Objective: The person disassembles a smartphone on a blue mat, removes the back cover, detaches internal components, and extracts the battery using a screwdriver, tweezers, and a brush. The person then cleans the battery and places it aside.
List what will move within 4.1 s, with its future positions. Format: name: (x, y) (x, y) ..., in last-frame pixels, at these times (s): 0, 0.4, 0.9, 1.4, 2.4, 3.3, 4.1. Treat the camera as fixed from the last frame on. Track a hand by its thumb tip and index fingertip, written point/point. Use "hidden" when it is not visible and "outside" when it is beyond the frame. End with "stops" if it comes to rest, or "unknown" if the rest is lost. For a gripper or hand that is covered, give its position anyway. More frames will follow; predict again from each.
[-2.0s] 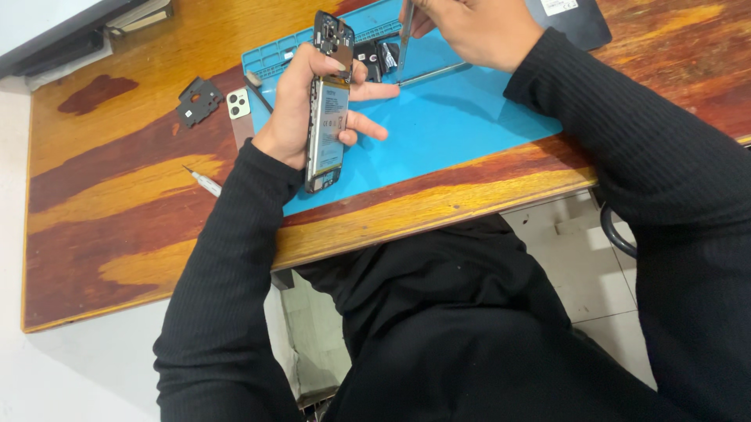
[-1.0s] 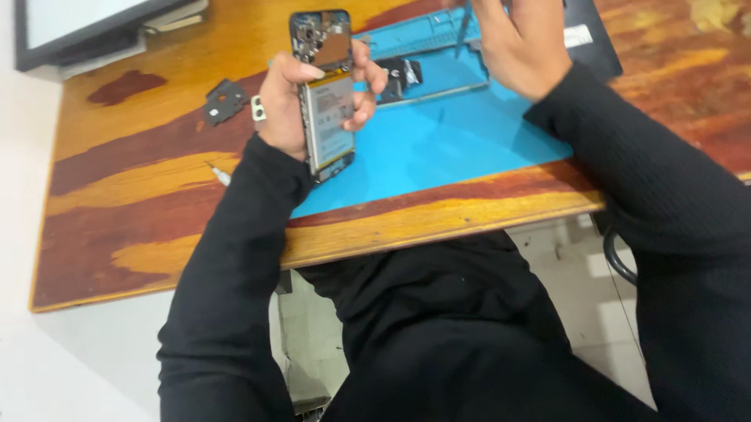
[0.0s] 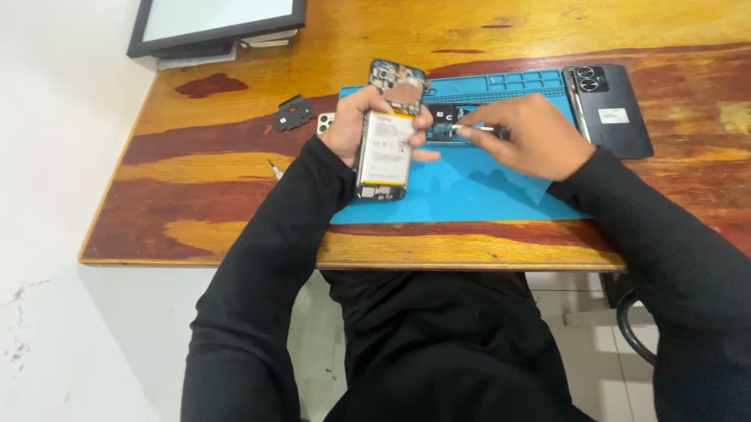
opened smartphone chassis: (390, 131) (407, 144) (388, 181) (391, 177) (391, 177) (383, 178) (297, 63)
white battery with yellow edges: (386, 150) (400, 161) (375, 186) (378, 182) (378, 183) (371, 183) (294, 61)
metal pry tool: (479, 129) (525, 61) (471, 120) (488, 154) (480, 148) (461, 152) (429, 150)
left hand: (385, 104)/(424, 98) (421, 127)/(437, 115) (406, 190)/(418, 173) (411, 185)/(415, 169) (414, 186)/(416, 166) (405, 188)/(411, 164) (260, 7)/(279, 18)
right hand: (467, 139)/(466, 129) (517, 68)/(519, 63) (488, 134)/(466, 120) (492, 159)/(486, 157) (485, 154)/(484, 154) (469, 156)/(466, 150) (435, 153)/(439, 143)

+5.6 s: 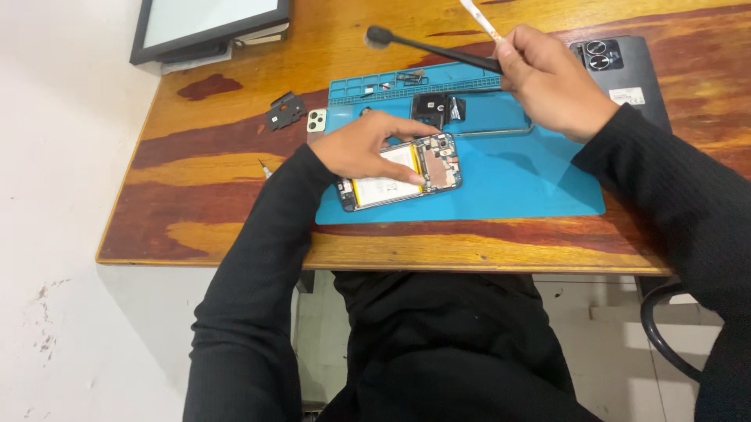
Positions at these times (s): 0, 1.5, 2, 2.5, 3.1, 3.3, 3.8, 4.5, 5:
metal pry tool: (488, 28) (477, 86) (478, 83) (477, 87) (471, 111) (488, 93) (486, 99) (482, 87) (465, 112)
black cleaning brush: (452, 54) (475, 140) (471, 131) (466, 129) (462, 151) (481, 138) (482, 141) (466, 130) (452, 142)
left hand: (421, 185)/(439, 132) (425, 212)/(416, 193) (422, 211)/(414, 190) (425, 214)/(419, 190) (421, 211)/(409, 199) (420, 211)/(408, 200) (417, 210)/(405, 203) (422, 211)/(399, 182) (421, 204)/(384, 163)
right hand: (498, 48)/(502, 69) (482, 116)/(512, 102) (476, 124)/(514, 92) (474, 121)/(514, 97) (473, 141)/(511, 122) (482, 133)/(513, 112) (483, 134)/(521, 117) (475, 118)/(512, 121) (464, 124)/(504, 123)

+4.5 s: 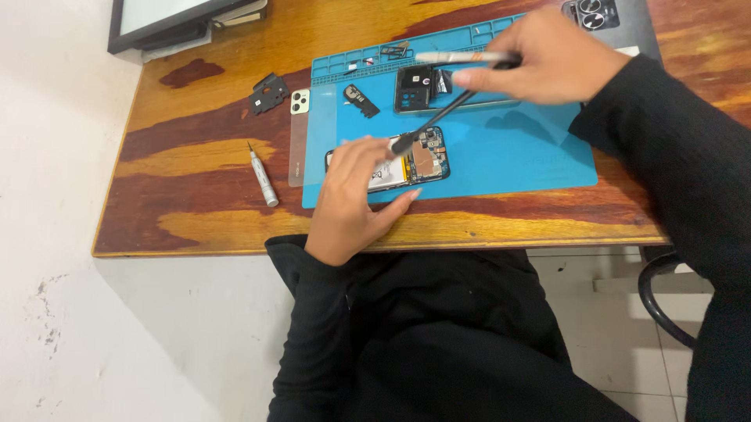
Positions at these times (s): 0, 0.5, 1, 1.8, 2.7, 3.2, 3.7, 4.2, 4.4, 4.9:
white battery with yellow edges: (380, 166) (380, 166) (380, 166) (394, 166) (312, 140) (329, 162) (350, 188) stops
metal pry tool: (472, 56) (455, 85) (473, 54) (467, 56) (472, 65) (476, 69) (432, 140) (468, 69) (448, 120) (443, 128)
black cleaning brush: (455, 103) (442, 117) (457, 91) (455, 90) (461, 93) (462, 95) (411, 159) (439, 92) (421, 138) (417, 156)
left hand: (413, 190)/(387, 161) (412, 183)/(372, 143) (416, 187)/(370, 146) (408, 182)/(404, 176) (266, 116)/(276, 118) (275, 138)/(325, 117) (304, 154)/(355, 148) (310, 155)/(358, 148) stops
right hand: (465, 90)/(505, 91) (454, 98)/(496, 94) (473, 70)/(516, 64) (464, 72)/(507, 61) (472, 78)/(515, 68) (481, 78)/(521, 78) (432, 154)/(463, 142) (471, 91)/(505, 84) (453, 131)/(481, 122) (443, 152)/(469, 131)

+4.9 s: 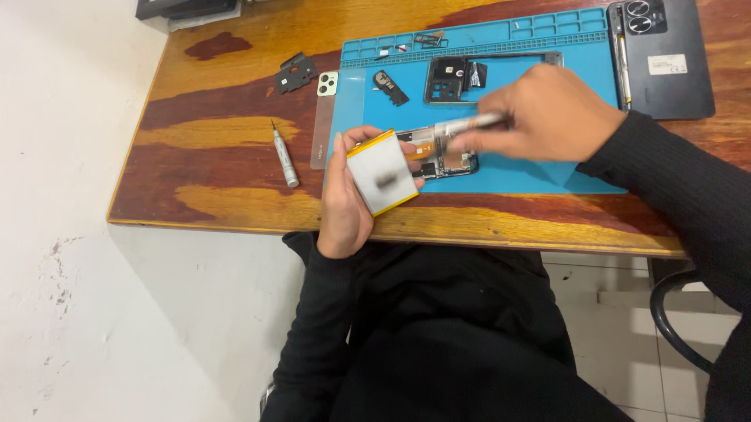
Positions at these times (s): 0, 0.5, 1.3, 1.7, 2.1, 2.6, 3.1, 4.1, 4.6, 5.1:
metal pry tool: (469, 123) (504, 79) (437, 165) (432, 168) (432, 168) (428, 170) (430, 174) (433, 172) stops
black cleaning brush: (441, 149) (492, 98) (509, 106) stops
left hand: (337, 139)/(380, 134) (338, 141)/(383, 135) (336, 144)/(375, 133) (342, 149)/(364, 131) (340, 151)/(366, 131) (337, 155)/(366, 134) (329, 149)/(364, 134) stops
right hand: (467, 148)/(495, 129) (510, 95)/(533, 57) (435, 175)/(459, 165) (429, 180)/(454, 171) (428, 179)/(451, 168) (425, 181)/(446, 171) (428, 188)/(453, 177) (436, 183)/(448, 163) (435, 187)/(449, 166) (439, 189)/(462, 166)

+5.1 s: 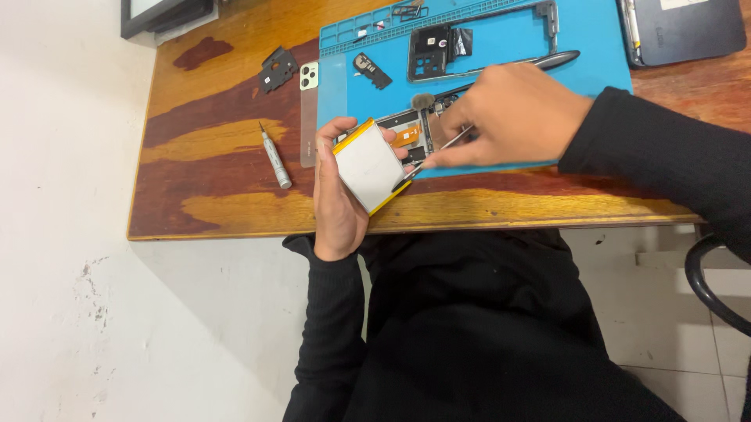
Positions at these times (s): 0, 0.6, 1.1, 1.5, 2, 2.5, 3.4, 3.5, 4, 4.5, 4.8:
white battery with yellow edges: (371, 166) (371, 167) (373, 167) (374, 168) (373, 167) (371, 175) (417, 5) (418, 8) (440, 37) (441, 42) (448, 48)
metal pry tool: (437, 155) (442, 145) (429, 162) (428, 163) (415, 153) (428, 112) outside outside (521, 17) (531, 9) outside
left hand: (320, 144)/(356, 123) (322, 144)/(357, 124) (352, 143)/(357, 122) (337, 145)/(354, 121) (321, 147)/(351, 120) (363, 171)/(349, 118) outside outside outside outside outside/(495, 14)
right hand: (438, 170)/(462, 142) (445, 162)/(460, 129) (436, 172)/(453, 135) (429, 174)/(454, 135) (418, 172)/(444, 144) (436, 128)/(481, 109) outside (501, 3)/outside (489, 24)/(478, 15) (496, 26)/(499, 16) (511, 11)/(512, 6)

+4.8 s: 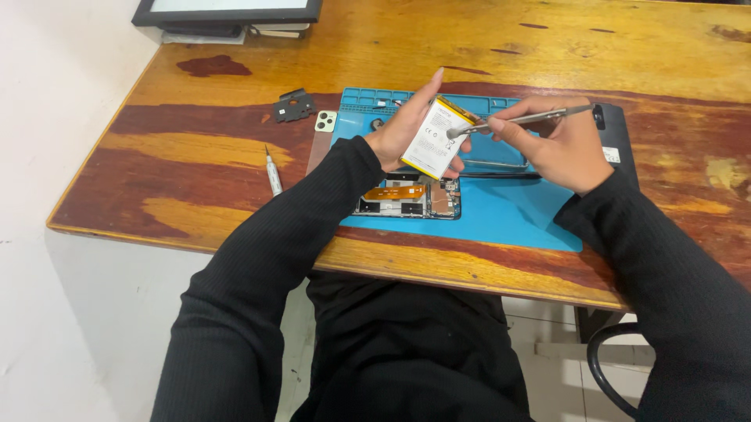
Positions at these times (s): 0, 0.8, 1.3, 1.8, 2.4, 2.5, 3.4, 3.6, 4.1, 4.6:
white battery with yellow edges: (439, 137) (439, 141) (437, 141) (436, 140) (435, 141) (436, 141) (433, 141) (429, 141) (418, 140) (416, 140)
metal pry tool: (519, 121) (493, 135) (492, 135) (498, 132) (477, 148) (486, 140) (504, 123) (527, 108) (504, 119) (512, 110)
left hand: (431, 74)/(477, 125) (435, 81)/(468, 135) (433, 82)/(469, 135) (429, 79)/(469, 130) (419, 77)/(471, 120) (422, 77)/(470, 125) (418, 76)/(466, 125) (416, 77)/(464, 134) (402, 74)/(451, 134) (401, 72)/(450, 134)
right hand: (496, 127)/(495, 124) (479, 144)/(476, 141) (474, 144)/(472, 144) (476, 142)/(473, 142) (460, 152)/(458, 149) (463, 148)/(462, 146) (486, 138)/(483, 127) (500, 124)/(498, 118) (483, 132)/(485, 129) (487, 124)/(487, 120)

